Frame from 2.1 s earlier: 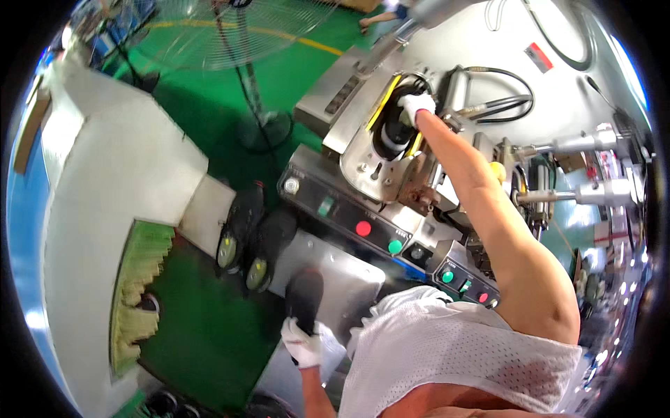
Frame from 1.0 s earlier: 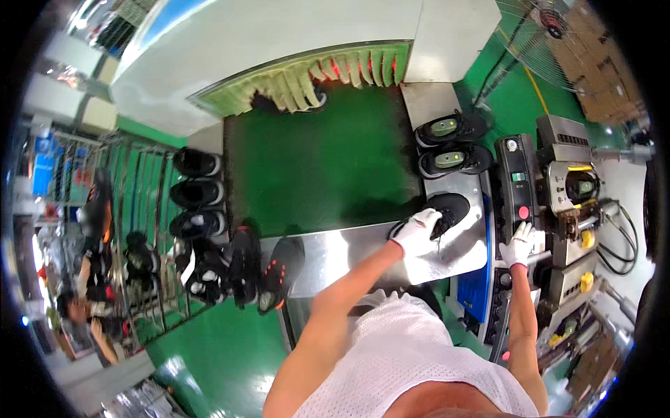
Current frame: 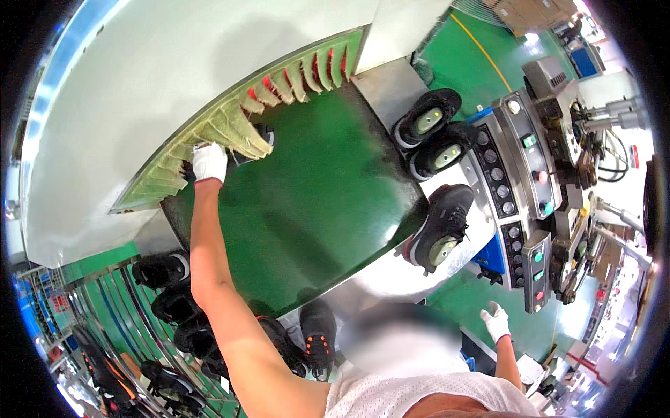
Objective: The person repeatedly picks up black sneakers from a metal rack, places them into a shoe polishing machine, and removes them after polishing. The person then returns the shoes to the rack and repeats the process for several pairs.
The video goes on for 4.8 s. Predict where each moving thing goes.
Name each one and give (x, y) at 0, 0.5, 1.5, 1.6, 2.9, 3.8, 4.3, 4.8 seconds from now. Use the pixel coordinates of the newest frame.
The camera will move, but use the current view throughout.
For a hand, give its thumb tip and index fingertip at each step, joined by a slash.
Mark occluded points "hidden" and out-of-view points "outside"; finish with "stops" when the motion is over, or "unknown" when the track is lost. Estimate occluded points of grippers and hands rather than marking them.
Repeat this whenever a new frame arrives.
black sneaker with red sole and green last: (232, 153) (273, 214) (447, 256) (466, 260) (522, 328) (581, 250) (575, 241) (571, 234)
black sneaker with green last: hidden hidden hidden hidden (565, 232) (517, 272) (468, 240) (468, 235)
left hand: (219, 148)/(214, 149) (254, 211)/(253, 206) (468, 290)/(479, 280) (483, 293)/(493, 284) (578, 229)/(575, 216) (515, 272)/(517, 269) (460, 227)/(460, 220) (458, 231)/(457, 224)
right hand: (482, 313)/(492, 303) (466, 323)/(476, 315) (449, 287)/(461, 259) (462, 294)/(471, 267) (510, 360)/(506, 351) (587, 244)/(585, 244) (578, 232)/(575, 237) (571, 229)/(571, 232)

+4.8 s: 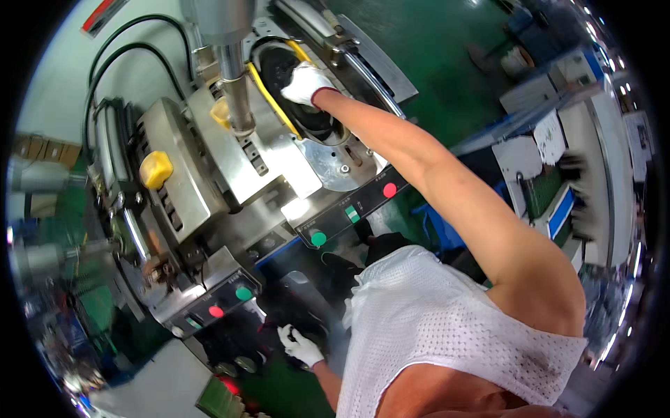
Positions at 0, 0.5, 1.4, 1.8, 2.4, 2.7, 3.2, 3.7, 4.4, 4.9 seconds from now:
black sneaker with green last: (274, 312) (274, 312) (278, 319) (269, 323) (280, 341) stops
black sneaker with red sole and green last: (297, 96) (316, 117) hidden hidden hidden hidden hidden hidden hidden hidden
black sneaker with green last: (305, 317) (305, 317) (290, 302) (291, 316) (290, 304) (285, 296) (294, 325) stops
left hand: (292, 330)/(288, 327) (354, 356)/(341, 366) (303, 332)/(280, 340) (294, 332)/(273, 341) (381, 362)/(377, 373) (374, 396)/(369, 404) (406, 394)/(408, 401) (454, 343)/(460, 345) (471, 321)/(476, 321) (443, 345)/(446, 347)
right hand: (291, 87)/(301, 72) (299, 198)/(295, 151) (292, 311)/(286, 284) (286, 320)/(281, 293) (275, 304)/(288, 281) (276, 292)/(278, 280) (324, 357)/(315, 347) (376, 386)/(364, 383) (517, 412)/(522, 415) outside

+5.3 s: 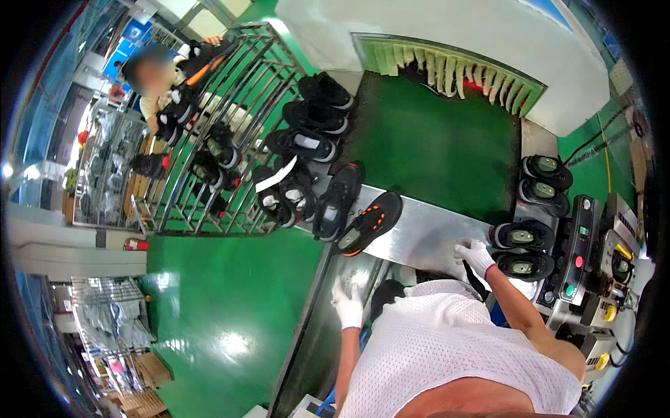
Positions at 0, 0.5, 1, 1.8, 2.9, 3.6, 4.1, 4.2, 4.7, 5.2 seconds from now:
black sneaker with red toe tip: (421, 75) (421, 75) (434, 79) (447, 126) (463, 217) (468, 224) stops
pair of black sneakers with grey heels: (308, 131) (308, 131) (308, 131) (308, 131) (308, 131) (307, 117) (228, 67) (220, 67) (214, 68) (224, 63)
left hand: (354, 285)/(338, 277) (365, 209)/(356, 193) (366, 201)/(361, 186) (378, 196)/(369, 181) (333, 157)/(320, 134) (311, 120)/(305, 114) (238, 79)/(232, 70) (228, 72)/(223, 66) (209, 58)/(196, 67) (219, 49)/(206, 56)
right hand: (457, 246)/(458, 242) (480, 188)/(487, 182) (439, 83)/(444, 62) (453, 136)/(469, 130) (465, 241)/(481, 224) (474, 254)/(491, 233) (472, 249)/(490, 231) (473, 249)/(490, 229) (470, 247)/(488, 228) (470, 253)/(491, 235)

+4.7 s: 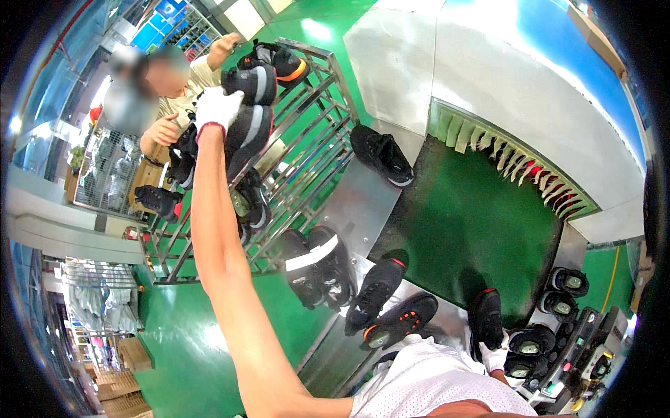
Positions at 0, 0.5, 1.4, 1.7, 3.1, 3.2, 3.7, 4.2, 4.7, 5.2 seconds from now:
pair of black sneakers with grey heels: (245, 110) (258, 100) (239, 97) (239, 97) (239, 97) (239, 97) (239, 97) (239, 97) hidden hidden
black sneaker with grey heel: (382, 156) (382, 156) (382, 156) (377, 160) (226, 155) (224, 163) (223, 170) stops
black sneaker with white paper tag: (300, 269) (300, 269) (300, 269) (300, 269) (300, 269) (300, 269) (300, 269) (301, 265) (265, 327) (275, 345)
black sneaker with red sole and grey heel: (332, 266) (332, 266) (332, 266) (332, 266) (332, 266) (332, 266) (332, 266) (332, 265) (296, 353) (313, 360)
left hand: (239, 94)/(220, 101) (254, 79)/(235, 82) (372, 169)/(383, 158) (383, 177)/(384, 175) (249, 146)/(240, 126) (250, 158)/(240, 139) (317, 309)/(319, 288) (329, 294)/(325, 285) (279, 339)/(275, 344) (281, 361)/(287, 349)
right hand: (480, 345)/(501, 329) (479, 349)/(501, 334) (479, 351)/(501, 337) (480, 353)/(502, 337) (485, 348)/(504, 334) (485, 347)/(504, 332) (485, 343)/(502, 329) (485, 338)/(506, 324) (483, 336)/(506, 318) (379, 371)/(377, 338)

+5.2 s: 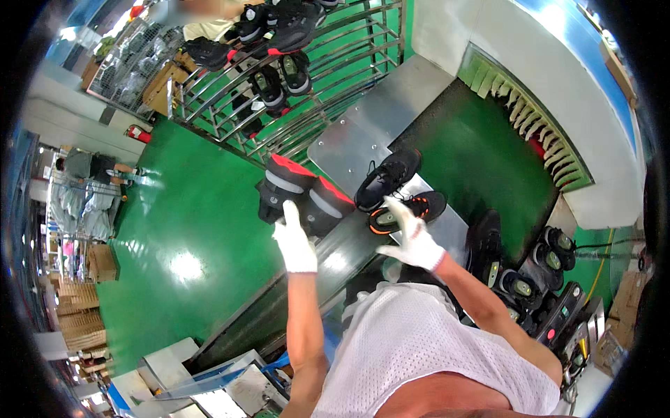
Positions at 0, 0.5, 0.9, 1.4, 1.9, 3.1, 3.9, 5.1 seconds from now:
black sneaker with white paper tag: (283, 188) (269, 207) (253, 179) (216, 147) (191, 97) (218, 50) stops
black sneaker with red sole and grey heel: (322, 207) (323, 219) (314, 199) (335, 182) (352, 183) (337, 153) (287, 155) (351, 101)
left hand: (286, 204)/(290, 205) (269, 232)/(278, 219) (269, 206)/(271, 211) (195, 134)/(190, 150) (172, 81)/(167, 99) (278, 129)/(267, 114) (296, 188)/(288, 185) (312, 244)/(295, 237)
right hand: (383, 250)/(392, 200) (341, 249)/(339, 197) (337, 218)/(326, 186) (350, 164)/(340, 166) (371, 161)/(354, 171) (358, 132)/(342, 139) (321, 176)/(328, 154) (374, 128)/(365, 127)

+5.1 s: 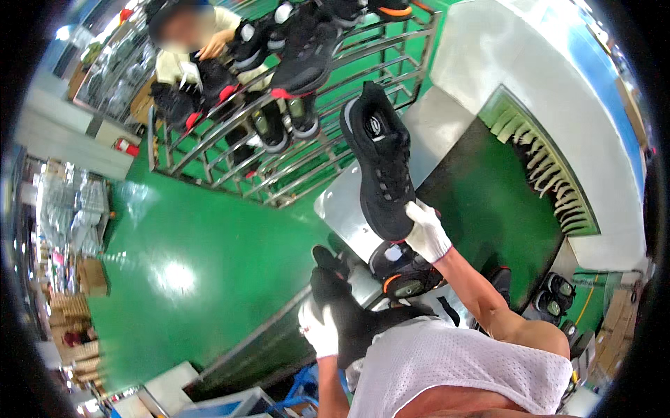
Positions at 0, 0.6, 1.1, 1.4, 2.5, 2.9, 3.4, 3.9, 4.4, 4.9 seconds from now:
black sneaker with red sole and grey heel: (380, 161) (366, 37) (355, 30) (349, 29) (340, 25) (333, 30) (333, 29) (344, 29) (355, 29) (355, 29)
left hand: (327, 309)/(308, 301) (344, 311)/(321, 304) (347, 314)/(325, 307) (347, 314)/(325, 308) (346, 313)/(324, 305) (347, 313)/(325, 306) (348, 312)/(327, 305) (347, 320)/(339, 320) (365, 355)/(360, 351) (340, 311)/(338, 311)
right hand: (409, 204)/(394, 193) (394, 75)/(385, 67) (386, 51)/(386, 48) (387, 45)/(385, 41) (372, 43)/(369, 39) (375, 44)/(367, 42) (383, 43)/(367, 48) (390, 66)/(378, 63) (394, 82)/(377, 90) (431, 224)/(433, 206)

